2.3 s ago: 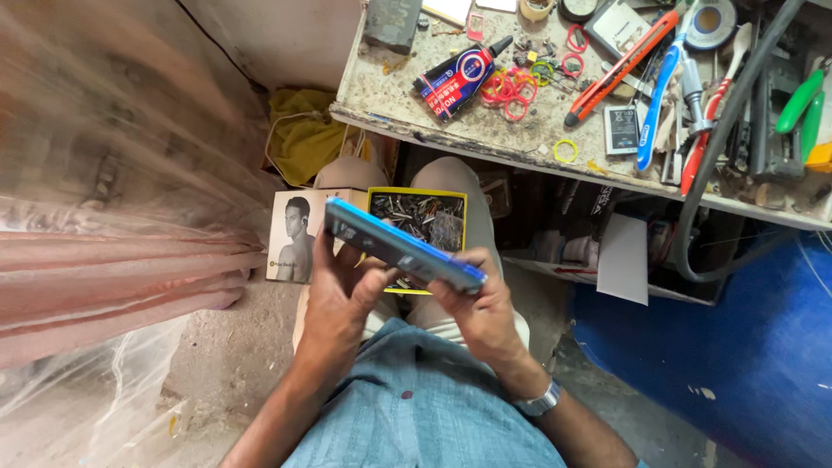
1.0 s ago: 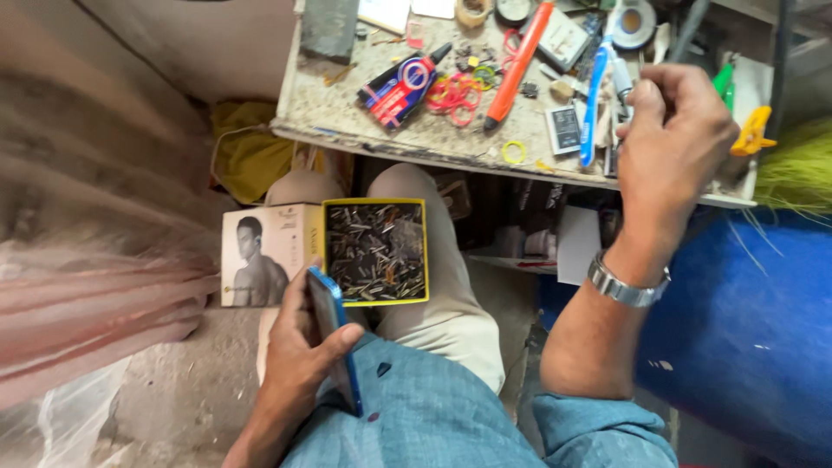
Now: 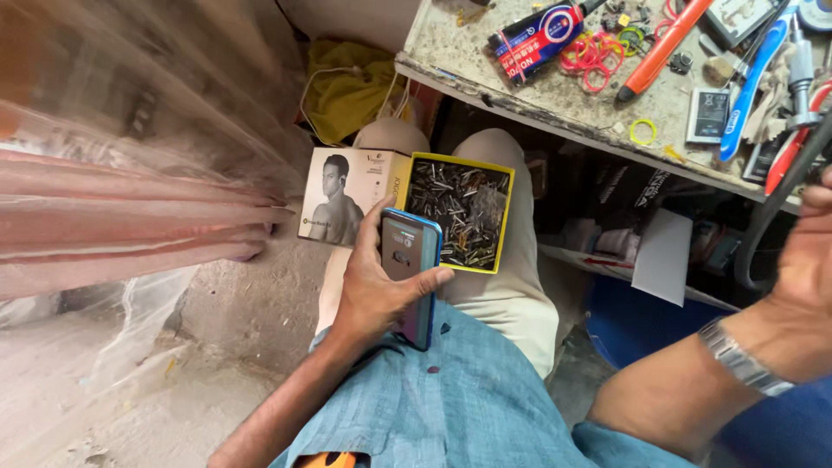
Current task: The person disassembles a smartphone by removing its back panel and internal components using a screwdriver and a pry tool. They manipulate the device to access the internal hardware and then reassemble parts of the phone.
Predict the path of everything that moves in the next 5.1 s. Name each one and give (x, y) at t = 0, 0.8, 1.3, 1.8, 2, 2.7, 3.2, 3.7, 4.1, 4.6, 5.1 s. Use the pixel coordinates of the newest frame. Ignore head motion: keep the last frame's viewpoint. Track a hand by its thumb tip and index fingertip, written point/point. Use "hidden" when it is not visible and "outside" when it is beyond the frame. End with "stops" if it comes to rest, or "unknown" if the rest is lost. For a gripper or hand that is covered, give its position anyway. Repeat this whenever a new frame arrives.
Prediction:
blue smartphone: (410, 276) (418, 283) (406, 275) (402, 234) (401, 235) (398, 233) (400, 236) (419, 252) (429, 271) stops
metal pry tool: hidden (590, 258) (567, 241) (554, 302) (551, 301) (522, 339) (498, 356) (487, 335) (528, 306) (583, 271) (580, 288)
left hand: (447, 276)/(391, 199) (459, 301)/(396, 219) (412, 235)/(393, 198) (398, 191)/(378, 162) (401, 190)/(374, 161) (410, 195)/(360, 157) (405, 195)/(366, 166) (428, 211)/(392, 184) (454, 244)/(405, 189) (462, 277)/(398, 186) (462, 288)/(405, 194)
right hand: outside/(831, 166) (486, 263)/(491, 256) (480, 258)/(487, 248) (472, 293)/(474, 286) (468, 290)/(470, 285) (449, 287)/(462, 284) (447, 285)/(454, 281) (448, 275)/(453, 268) (454, 238)/(467, 234) (479, 248)/(490, 240) (476, 259)/(482, 252)

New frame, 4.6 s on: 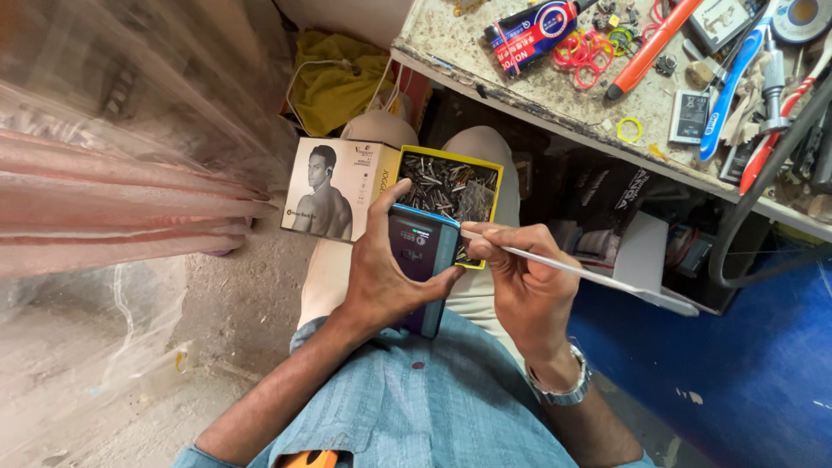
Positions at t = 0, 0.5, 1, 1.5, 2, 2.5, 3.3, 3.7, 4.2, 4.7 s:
blue smartphone: (421, 266) (423, 270) (424, 272) (422, 274) (415, 265) (395, 213) (389, 208) (384, 190) stops
metal pry tool: (580, 272) (577, 287) (588, 279) (567, 324) (588, 285) (539, 281) (511, 289) (536, 302) (551, 304) (538, 319)
left hand: (458, 274)/(399, 180) (457, 286)/(406, 188) (452, 288)/(410, 196) (454, 289)/(411, 202) (444, 271)/(395, 177) (417, 183)/(356, 125) (420, 183)/(339, 117) (382, 144)/(326, 110) (372, 143)/(326, 120) (367, 146)/(331, 132)
right hand: (478, 245)/(489, 237) (475, 256)/(481, 248) (481, 263)/(490, 255) (475, 271)/(486, 263) (496, 244)/(505, 238) (455, 270)/(457, 264) (440, 268)/(450, 266) (461, 281)/(463, 279) (468, 261)/(477, 255) (465, 251)/(481, 254)

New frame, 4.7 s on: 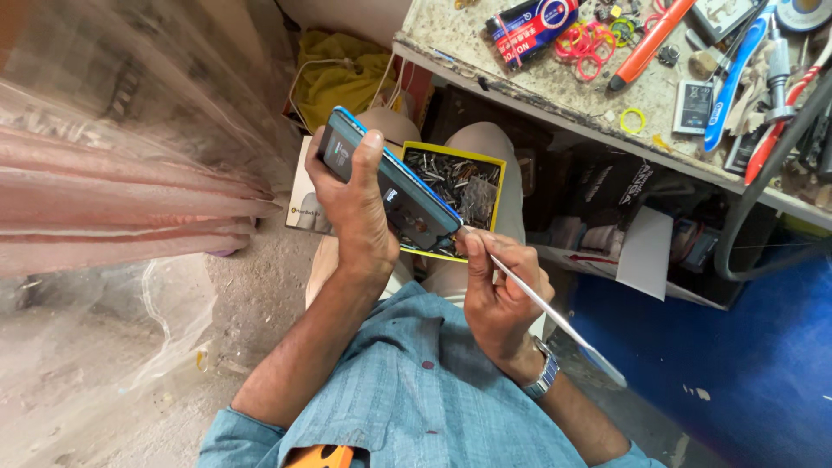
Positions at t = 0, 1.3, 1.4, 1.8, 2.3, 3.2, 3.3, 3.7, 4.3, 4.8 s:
blue smartphone: (393, 185) (440, 241) (449, 251) (442, 277) (441, 296) stops
metal pry tool: (543, 306) (566, 281) (563, 281) (576, 296) (565, 278) (545, 282) (562, 286) (555, 280) (537, 313) (532, 316)
left hand: (369, 139)/(331, 128) (464, 256)/(424, 169) (467, 282)/(441, 184) (451, 312)/(442, 213) (452, 330)/(460, 261) (450, 332)/(455, 266) (450, 329)/(452, 260) (449, 327)/(453, 253) (446, 328)/(449, 255) (445, 331)/(448, 257)
right hand: (469, 240)/(485, 243) (510, 229)/(499, 205) (506, 232)/(493, 207) (496, 265)/(486, 242) (488, 270)/(491, 263) (473, 272)/(476, 270) (486, 272)/(489, 269) (484, 270)/(488, 267) (467, 281)/(476, 276) (463, 277)/(471, 272)

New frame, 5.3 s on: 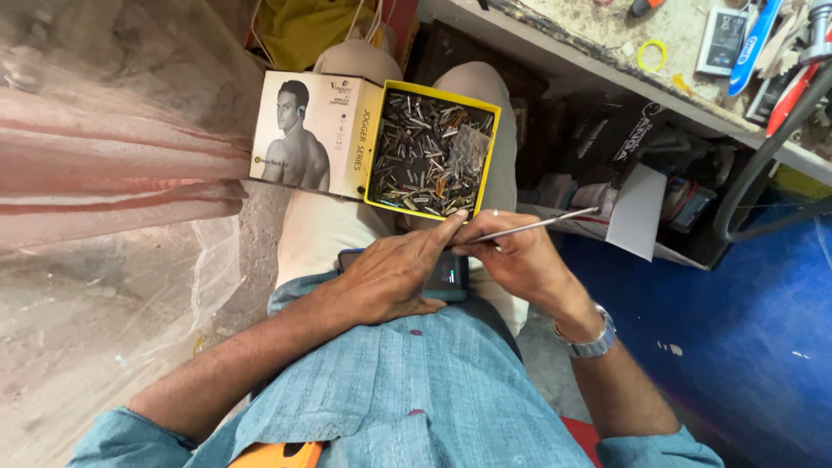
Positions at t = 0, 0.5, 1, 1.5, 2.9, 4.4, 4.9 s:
blue smartphone: (437, 276) (414, 267) (413, 273) (419, 261) (415, 271) (438, 183) (463, 153)
metal pry tool: (526, 227) (537, 236) (486, 244) (540, 226) (515, 271) (684, 273) (672, 258)
left hand: (441, 312)/(457, 210) (403, 275)/(401, 252) (412, 277)/(408, 250) (411, 261)/(404, 226) (430, 316)/(425, 229) (447, 225)/(434, 139) (446, 205)/(455, 123)
right hand: (456, 246)/(456, 240) (456, 252)/(459, 246) (413, 255)/(417, 248) (469, 216)/(462, 204) (459, 252)/(439, 232) (630, 239)/(617, 209) (618, 224)/(605, 194)

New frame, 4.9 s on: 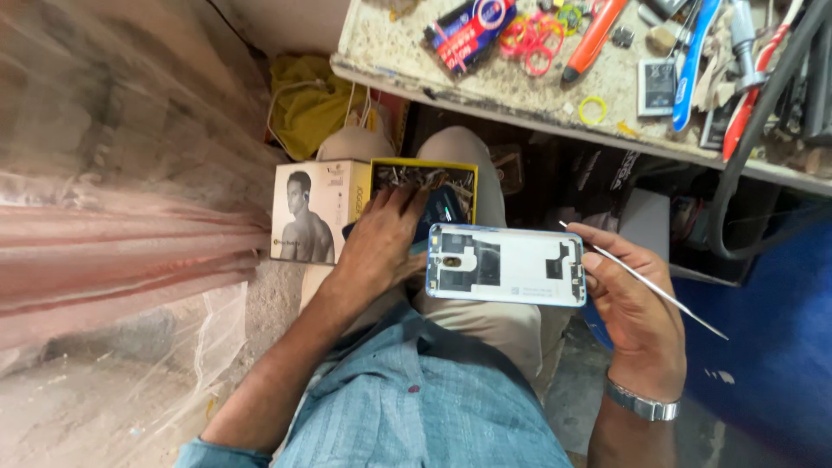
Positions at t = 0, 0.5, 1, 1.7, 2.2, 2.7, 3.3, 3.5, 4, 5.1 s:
blue smartphone: (435, 212) (414, 232) stops
phone back panel with white interior: (506, 265) (473, 259) (462, 258) (620, 33) (574, 40) stops
metal pry tool: (643, 279) (614, 262) (602, 259) (770, 174) (703, 128) (492, 249) (534, 249) (681, 144) (672, 60) (650, 73)
tiny metal phone part: hidden hidden hidden (400, 179) (403, 192) (424, 215) (422, 221) (423, 219) (424, 221) hidden
left hand: (432, 259)/(423, 187) (411, 232)/(413, 202) (433, 233)/(432, 221) (385, 186)/(391, 180) (390, 197)/(397, 195) (418, 226)/(421, 221) (414, 233)/(413, 220) (415, 230)/(411, 218) (412, 227)/(406, 219) (404, 120)/(398, 103)
right hand: (585, 255)/(571, 227) (554, 243)/(542, 212) (542, 240)/(528, 210) (706, 90)/(714, 57) (675, 73)/(704, 41) (436, 219)/(431, 209) (488, 203)/(477, 171) (605, 148)/(582, 160) (666, 83)/(691, 64) (756, 126)/(764, 119)

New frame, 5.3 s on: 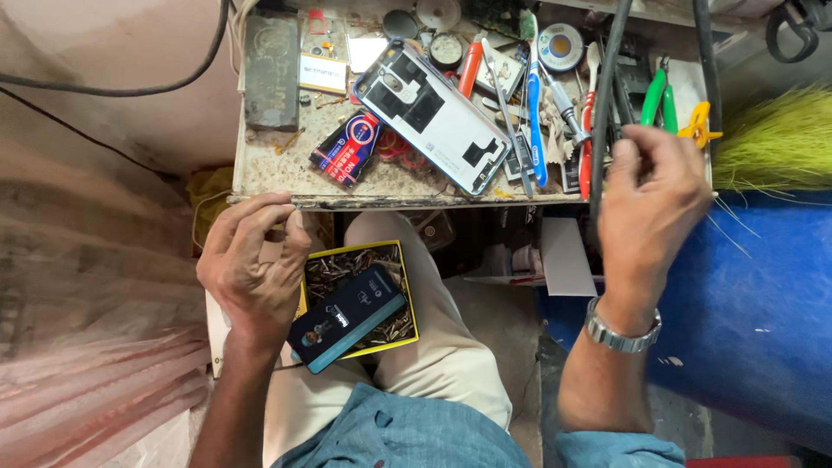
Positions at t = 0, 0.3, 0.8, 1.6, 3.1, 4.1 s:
orange utility knife: (468, 75) (468, 75) (466, 69) (488, 50) (353, 249) (351, 246)
left hand: (297, 213)/(287, 205) (296, 214)/(285, 204) (292, 214)/(283, 207) (291, 216)/(283, 205) (285, 211)/(275, 186) (288, 202)/(280, 189)
right hand: (615, 149)/(618, 141) (561, 157)/(570, 150) (456, 73)/(486, 87) outside/(516, 3) (329, 229)/(323, 210) (318, 228)/(319, 208)

